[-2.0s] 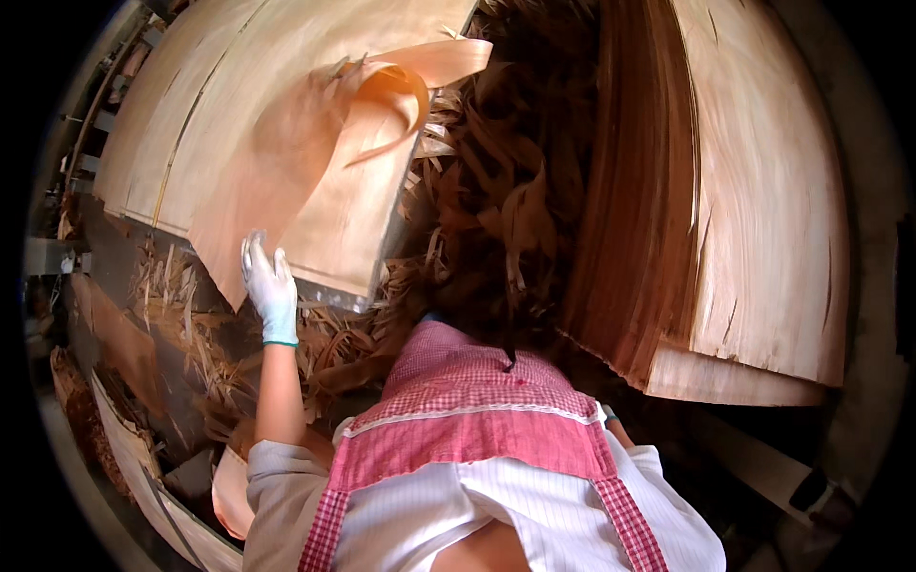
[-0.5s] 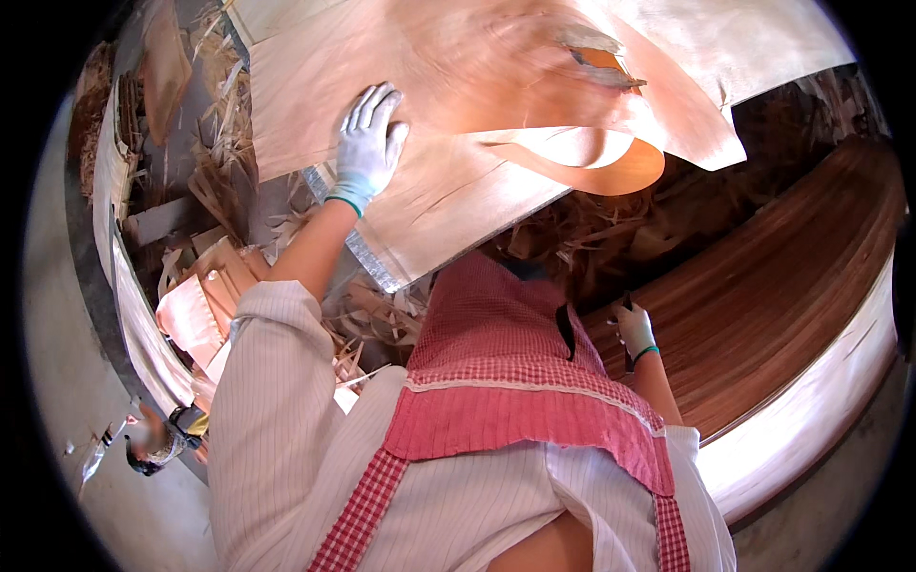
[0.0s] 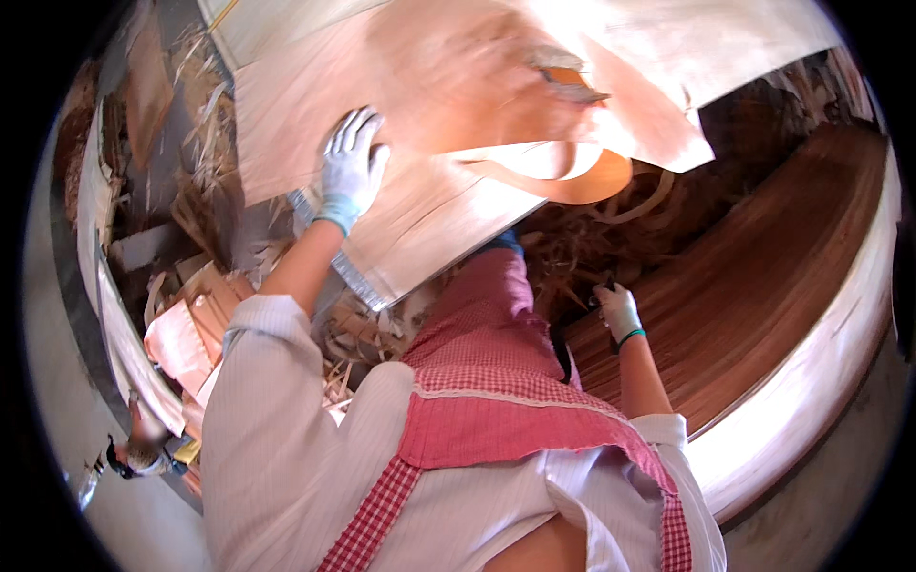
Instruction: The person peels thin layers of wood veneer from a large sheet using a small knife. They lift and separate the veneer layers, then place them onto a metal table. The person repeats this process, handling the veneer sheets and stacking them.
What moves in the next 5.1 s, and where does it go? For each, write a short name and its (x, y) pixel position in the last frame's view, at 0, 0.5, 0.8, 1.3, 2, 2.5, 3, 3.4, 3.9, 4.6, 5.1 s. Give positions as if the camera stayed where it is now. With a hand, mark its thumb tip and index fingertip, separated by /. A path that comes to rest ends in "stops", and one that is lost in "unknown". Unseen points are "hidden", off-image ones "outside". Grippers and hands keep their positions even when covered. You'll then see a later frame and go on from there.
reddish veneer sheet with a knot hole: (451, 93) (451, 82) (451, 75) (458, 70) (460, 81) (469, 68) (453, 69) (425, 84) (425, 78) (432, 94) (466, 81)
small dark knife: (610, 285) (596, 311) (589, 327) (617, 301) (636, 289) (633, 281) (670, 284) (697, 287) (713, 249) (698, 240) (729, 173)
right hand: (597, 289)/(598, 287) (586, 313)/(581, 317) (574, 328)/(572, 332) (607, 304)/(602, 306) (624, 290)/(619, 294) (622, 285)/(621, 286) (628, 293)/(627, 295) (694, 285)/(689, 289) (706, 254)/(701, 259) (691, 245)/(689, 250) (720, 168)/(718, 172)

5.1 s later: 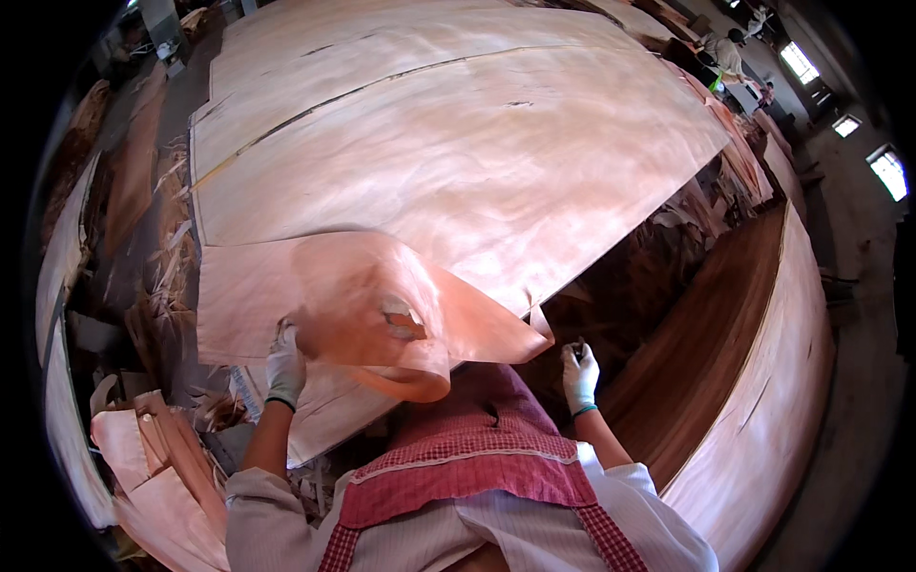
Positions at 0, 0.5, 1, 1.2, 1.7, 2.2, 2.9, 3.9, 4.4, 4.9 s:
reddish veneer sheet with a knot hole: (361, 300) (354, 312) (458, 234) (541, 266) (662, 216) (649, 193) (590, 126) (539, 105) (546, 99) (526, 102)
small dark knife: (578, 347) (520, 323) (687, 170) (753, 149) (787, 135) (737, 88) (634, 78) (609, 63) (629, 69) (579, 61)
left hand: (292, 350)/(293, 329) (282, 349)/(275, 331) (338, 243)/(336, 189) (452, 197)/(445, 190) (600, 209)/(597, 203) (636, 199)/(611, 178) (525, 148)/(517, 141) (507, 97)/(497, 84) (495, 82)/(492, 77) (543, 96)/(527, 88)
right hand: (568, 347)/(569, 349) (515, 332)/(519, 323) (682, 171)/(682, 157) (746, 150)/(744, 140) (784, 136)/(782, 128) (733, 89)/(732, 84) (633, 80)/(631, 77) (607, 62)/(606, 60) (627, 70)/(626, 69) (577, 64)/(575, 65)

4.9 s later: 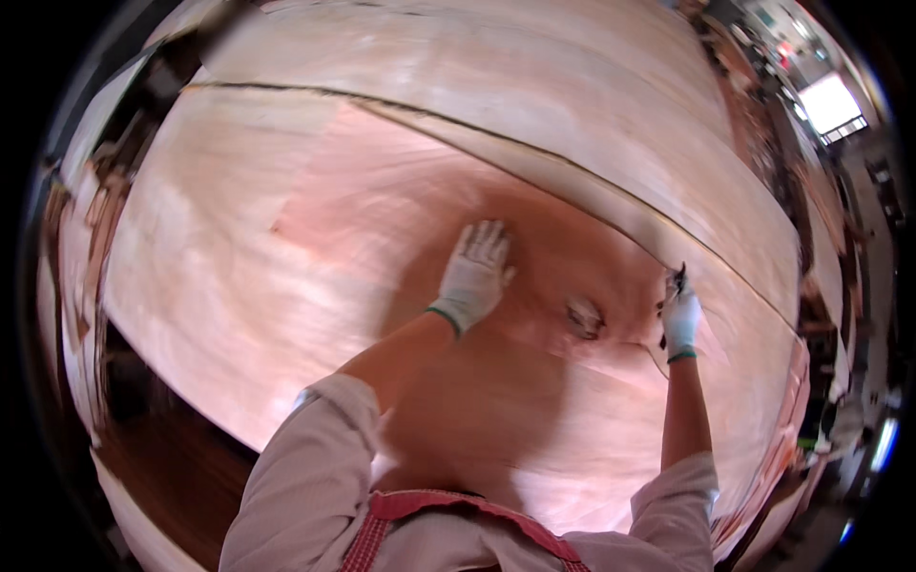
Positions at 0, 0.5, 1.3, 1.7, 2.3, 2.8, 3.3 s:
small dark knife: (680, 276) (501, 233) (410, 271) (621, 311) (612, 207) (327, 193) (506, 191)
left hand: (510, 267)/(505, 234) (318, 198)/(318, 179) (383, 206)/(384, 183) (372, 203)/(378, 179) (353, 188)/(351, 172) (334, 194)/(322, 160) (414, 213)/(416, 185)
right hand: (670, 276)/(670, 274) (509, 248)/(517, 246) (428, 289)/(433, 285) (629, 318)/(631, 314) (624, 221)/(618, 197) (333, 184)/(334, 182) (526, 196)/(533, 193)

